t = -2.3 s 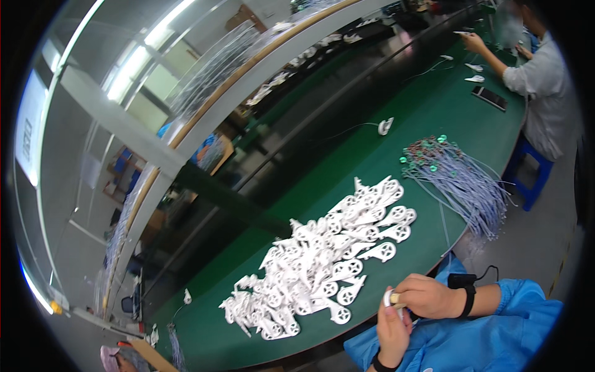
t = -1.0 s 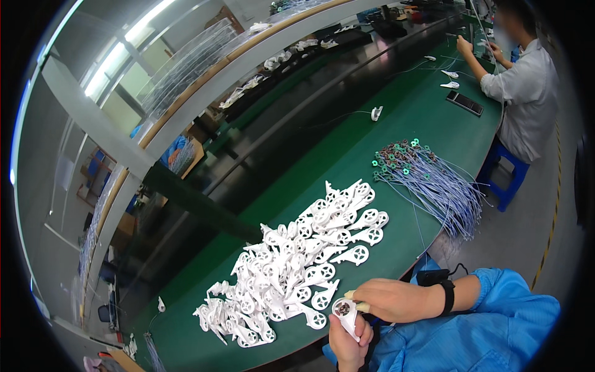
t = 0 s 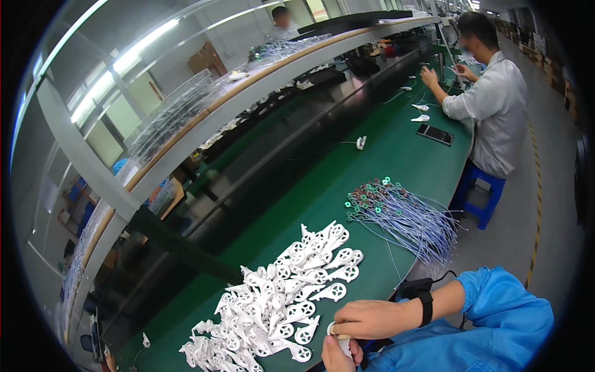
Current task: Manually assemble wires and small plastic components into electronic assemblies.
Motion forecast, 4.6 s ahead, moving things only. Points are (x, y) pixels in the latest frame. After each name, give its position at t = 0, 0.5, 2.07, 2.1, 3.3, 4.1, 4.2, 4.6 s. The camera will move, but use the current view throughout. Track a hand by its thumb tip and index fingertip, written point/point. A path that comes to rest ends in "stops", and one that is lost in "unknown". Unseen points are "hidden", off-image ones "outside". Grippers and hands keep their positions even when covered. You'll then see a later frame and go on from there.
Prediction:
white plastic housing with wired circuit board: (340, 339) (269, 184) (318, 152) stops
white plastic housing: hidden hidden (321, 317) (325, 324) (336, 334) (343, 326) (340, 325) (339, 330)
blue wire with round circuit board: hidden hidden (406, 222) (408, 220) (391, 289) stops
left hand: (324, 339)/(352, 346) outside/(247, 366) (307, 312)/(307, 305) (315, 319)/(314, 311) (343, 333)/(336, 323) (351, 329)/(344, 321) (349, 329)/(342, 322) (347, 332)/(341, 326)
right hand: (350, 336)/(336, 329) (286, 184)/(290, 172) (386, 195)/(388, 200) (389, 185)/(390, 192) (415, 236)/(408, 241) (414, 241)/(407, 244) (413, 243)/(406, 246) (410, 244)/(403, 247)

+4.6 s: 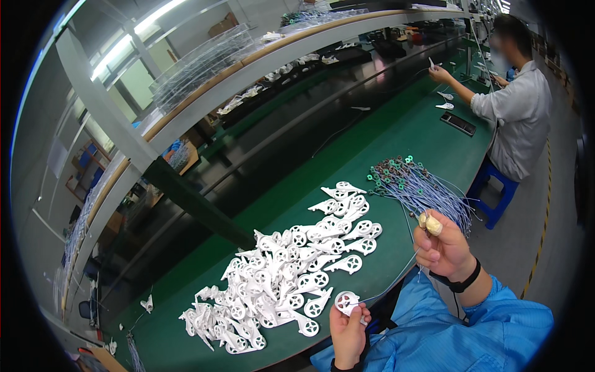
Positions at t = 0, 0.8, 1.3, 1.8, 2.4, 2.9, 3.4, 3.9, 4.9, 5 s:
white plastic housing: (349, 304) (354, 313) (358, 319) (361, 312) (357, 311) (352, 309) (353, 306) (351, 307) stops
blue wire with round circuit board: (410, 264) (363, 304) (372, 312) (367, 305) (364, 310) (357, 310) hidden hidden hidden hidden
left hand: (357, 307)/(351, 300) outside/(342, 371) (344, 324)/(357, 312) (349, 317)/(368, 311) (346, 316)/(358, 308) (350, 317)/(354, 302) (356, 315)/(353, 302) (358, 314)/(355, 302) (344, 314)/(351, 303) (345, 315)/(349, 303)
right hand: (433, 218)/(426, 221) (381, 269)/(372, 257) (376, 318)/(373, 304) (379, 310)/(364, 304) (369, 319)/(364, 307) (365, 314)/(358, 304) (368, 309)/(358, 304) (366, 310)/(357, 306) (361, 313)/(354, 305) (361, 311)/(355, 306)

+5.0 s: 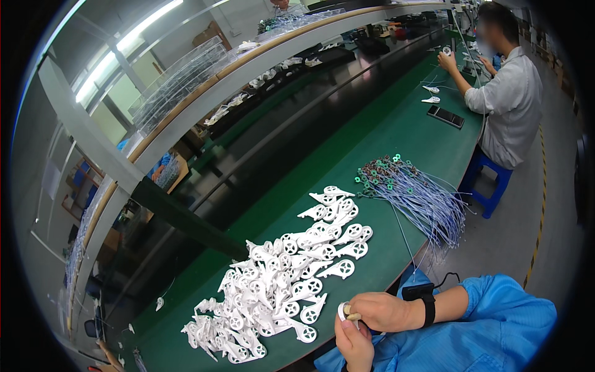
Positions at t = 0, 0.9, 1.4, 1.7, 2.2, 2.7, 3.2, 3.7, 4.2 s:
white plastic housing: (344, 312) (338, 319) (343, 319) (342, 316) (339, 312) (338, 312) (342, 312) (298, 163) (323, 115)
blue wire with round circuit board: hidden (339, 313) hidden hidden hidden hidden (341, 305) (307, 230) hidden
left hand: (341, 320)/(345, 307) (326, 322)/(345, 317) (330, 322)/(353, 327) (335, 321)/(353, 325) (342, 319)/(353, 313) (334, 318)/(352, 322) (328, 315)/(349, 320) (273, 342)/(278, 327) (331, 246)/(326, 250)
right hand: (356, 316)/(350, 311) (349, 317)/(340, 309) (357, 320)/(342, 314) (358, 321)/(348, 315) (350, 318)/(347, 313) (352, 318)/(346, 313) (351, 296)/(344, 285) (324, 165)/(320, 162) (443, 188)/(438, 184)

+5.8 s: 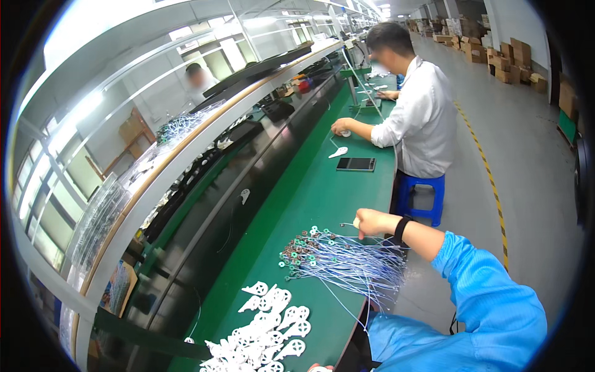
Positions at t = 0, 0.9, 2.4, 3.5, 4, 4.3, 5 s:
white plastic housing: (321, 369) (333, 363) outside outside outside outside outside
blue wire with round circuit board: (372, 234) (385, 241) outside (334, 339) (357, 363) outside outside
left hand: outside/(319, 369) (324, 367)/(337, 358) outside outside outside outside outside
right hand: (358, 226)/(359, 229) (425, 188)/(396, 200) (362, 331)/(353, 355) (375, 285)/(362, 299) (408, 314)/(398, 329) (411, 341)/(400, 351) outside

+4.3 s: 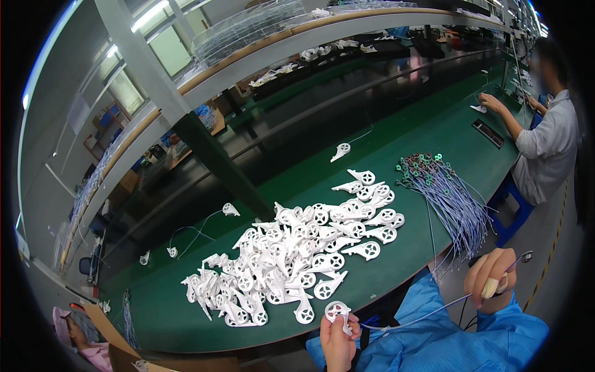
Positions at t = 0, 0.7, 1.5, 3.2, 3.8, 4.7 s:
white plastic housing: (338, 314) (362, 349) (383, 284) (401, 272) (391, 275) (417, 83)
blue wire with round circuit board: (448, 305) (361, 333) (389, 278) hidden hidden (409, 102)
left hand: (342, 318)/(342, 311) (337, 357)/(344, 354) (355, 298)/(370, 288) (376, 292)/(370, 282) (353, 288)/(372, 297) (303, 286)/(302, 275)
right hand: (502, 285)/(488, 292) (352, 319)/(334, 316) (377, 297)/(376, 283) (381, 289)/(376, 282) (382, 289)/(371, 279) (385, 128)/(387, 121)

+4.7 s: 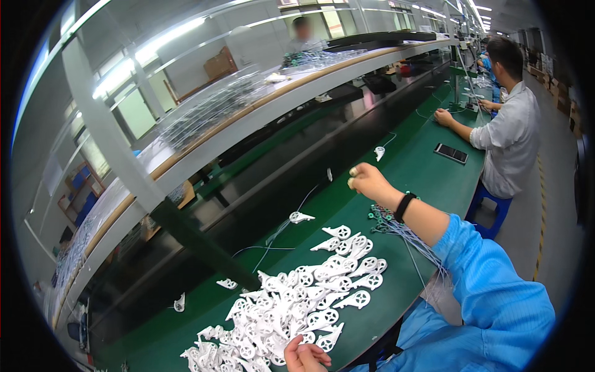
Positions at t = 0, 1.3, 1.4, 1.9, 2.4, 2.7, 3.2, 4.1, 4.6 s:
white plastic housing: hidden (370, 316) (375, 315) (375, 332) (377, 328) (377, 323) (370, 319) outside (360, 367)
blue wire with round circuit board: hidden hidden hidden (414, 237) (433, 214) (456, 178) (437, 288) (370, 365) (379, 354)
left hand: (303, 346)/(299, 337) (368, 316)/(368, 312) (381, 321)/(373, 315) (383, 339)/(367, 327) (387, 334)/(379, 326) (383, 327)/(379, 320) (381, 322)/(374, 313) outside (363, 368)/(370, 367)
right hand: (350, 183)/(351, 174) (412, 223)/(410, 226) (415, 235)/(419, 233) (399, 228)/(401, 225) (417, 200)/(416, 196) (467, 148)/(463, 149) (482, 224)/(467, 219) (381, 342)/(362, 339) (388, 340)/(374, 336)

